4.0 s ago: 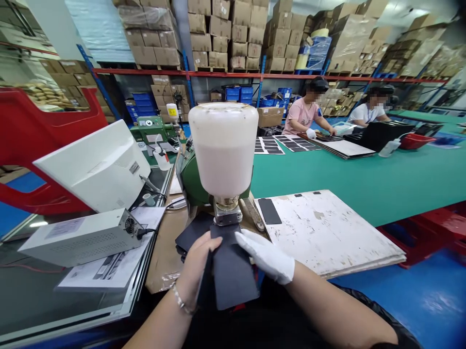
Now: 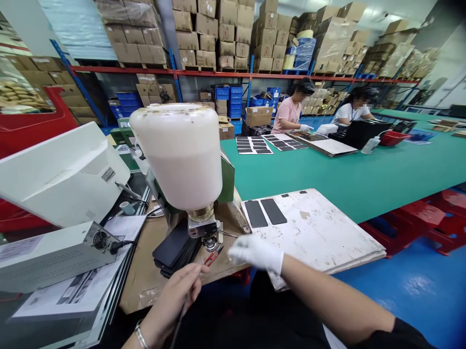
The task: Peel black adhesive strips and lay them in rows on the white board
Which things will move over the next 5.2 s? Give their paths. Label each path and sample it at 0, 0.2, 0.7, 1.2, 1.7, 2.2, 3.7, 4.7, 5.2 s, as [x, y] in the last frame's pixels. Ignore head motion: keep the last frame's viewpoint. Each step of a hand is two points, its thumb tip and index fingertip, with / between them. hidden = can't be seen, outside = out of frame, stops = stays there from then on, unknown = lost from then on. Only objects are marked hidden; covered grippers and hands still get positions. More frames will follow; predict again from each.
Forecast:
black rectangular strip: hidden [205, 313] [231, 277] [233, 247] [131, 294] [227, 284] [203, 257] [235, 276] [148, 314]
right hand: [230, 250]/[233, 252] [207, 313]/[199, 313] [251, 267]/[239, 260] [255, 240]/[268, 256] [172, 274]/[168, 290] [250, 247]/[237, 258] [228, 247]/[231, 248] [233, 261]/[228, 254] [154, 289]/[149, 280]

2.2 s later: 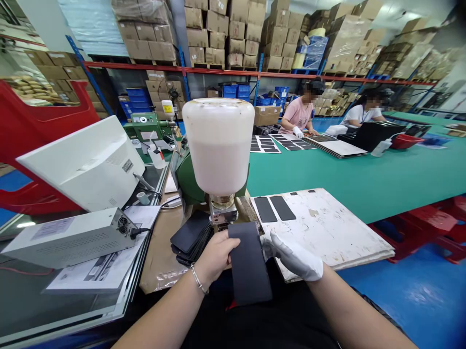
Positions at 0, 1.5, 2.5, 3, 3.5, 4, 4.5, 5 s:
black rectangular strip: [249, 263] [229, 237] [257, 256] [189, 277] [298, 203] stops
black rectangular strip: hidden hidden hidden hidden hidden hidden [193, 226] [216, 311]
left hand: [242, 242]/[241, 244] [211, 236]/[213, 242] [226, 229]/[237, 239] [155, 250]/[180, 250] [188, 240]/[208, 240] [205, 232]/[199, 228] [197, 225]/[193, 222] [209, 289]/[218, 279]
right hand: [269, 233]/[254, 243] [249, 231]/[250, 233] [253, 244]/[247, 239] [188, 260]/[181, 254] [292, 198]/[288, 193] [286, 195]/[289, 188] [243, 245]/[239, 236] [220, 295]/[208, 262]

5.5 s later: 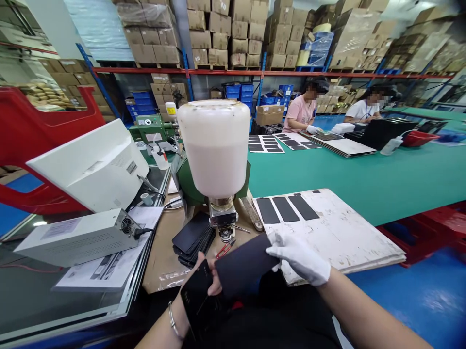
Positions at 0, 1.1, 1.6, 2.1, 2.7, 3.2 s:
black rectangular strip: [246, 265] [194, 263] [253, 260] [194, 292] [263, 235] [169, 264]
black rectangular strip: [199, 301] [158, 330] [154, 340] outside [215, 279] hidden
left hand: [209, 256]/[227, 276] [187, 270]/[182, 275] unknown
right hand: [264, 253]/[266, 253] [222, 252]/[220, 260] [254, 237]/[244, 234] unknown

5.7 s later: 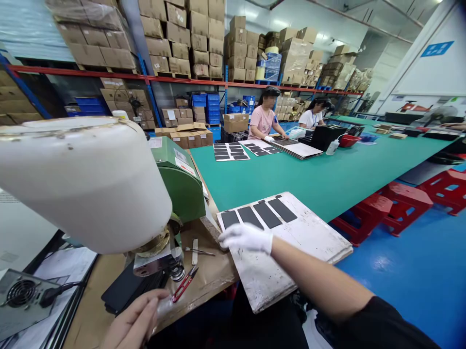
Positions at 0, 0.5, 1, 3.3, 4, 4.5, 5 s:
black rectangular strip: hidden [170, 341] [184, 292] [145, 316] outside outside outside

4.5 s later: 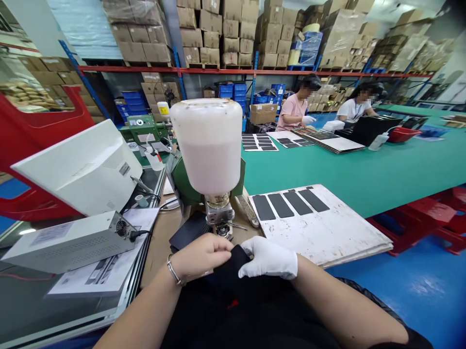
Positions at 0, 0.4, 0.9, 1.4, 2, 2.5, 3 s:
black rectangular strip: [232, 271] [241, 257] [225, 275] [287, 244] stops
black rectangular strip: hidden hidden hidden [193, 230] [184, 252] [219, 315] [227, 310]
small bunch of black strips: hidden hidden hidden [192, 236] [181, 257] [215, 318] [224, 313]
left hand: [230, 256]/[231, 266] [208, 233]/[223, 229] [163, 250]/[180, 246] [199, 232]/[191, 229] [188, 255]/[189, 247] [212, 304]/[223, 296] [221, 300]/[231, 290]
right hand: [242, 277]/[237, 265] [231, 240]/[227, 235] [215, 269]/[204, 256] [293, 214]/[292, 211] [247, 240]/[243, 234] [225, 293]/[213, 265] [237, 276]/[227, 264]

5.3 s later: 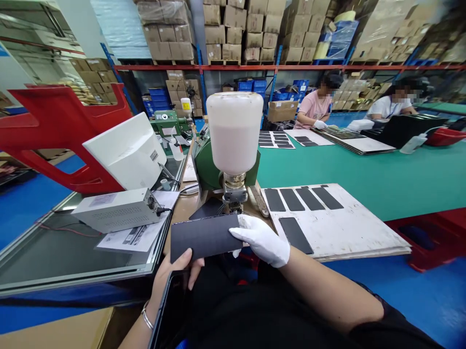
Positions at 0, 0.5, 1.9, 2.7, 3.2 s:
black rectangular strip: [206, 237] [213, 265] [216, 277] [183, 247] [186, 266]
small bunch of black strips: [167, 310] outside hidden [143, 320] outside
left hand: [191, 247]/[201, 263] [195, 272]/[203, 300] unknown
right hand: [230, 230]/[225, 230] [258, 269]/[239, 253] [262, 272]/[249, 274] [243, 229]/[228, 231] [257, 241]/[238, 241]

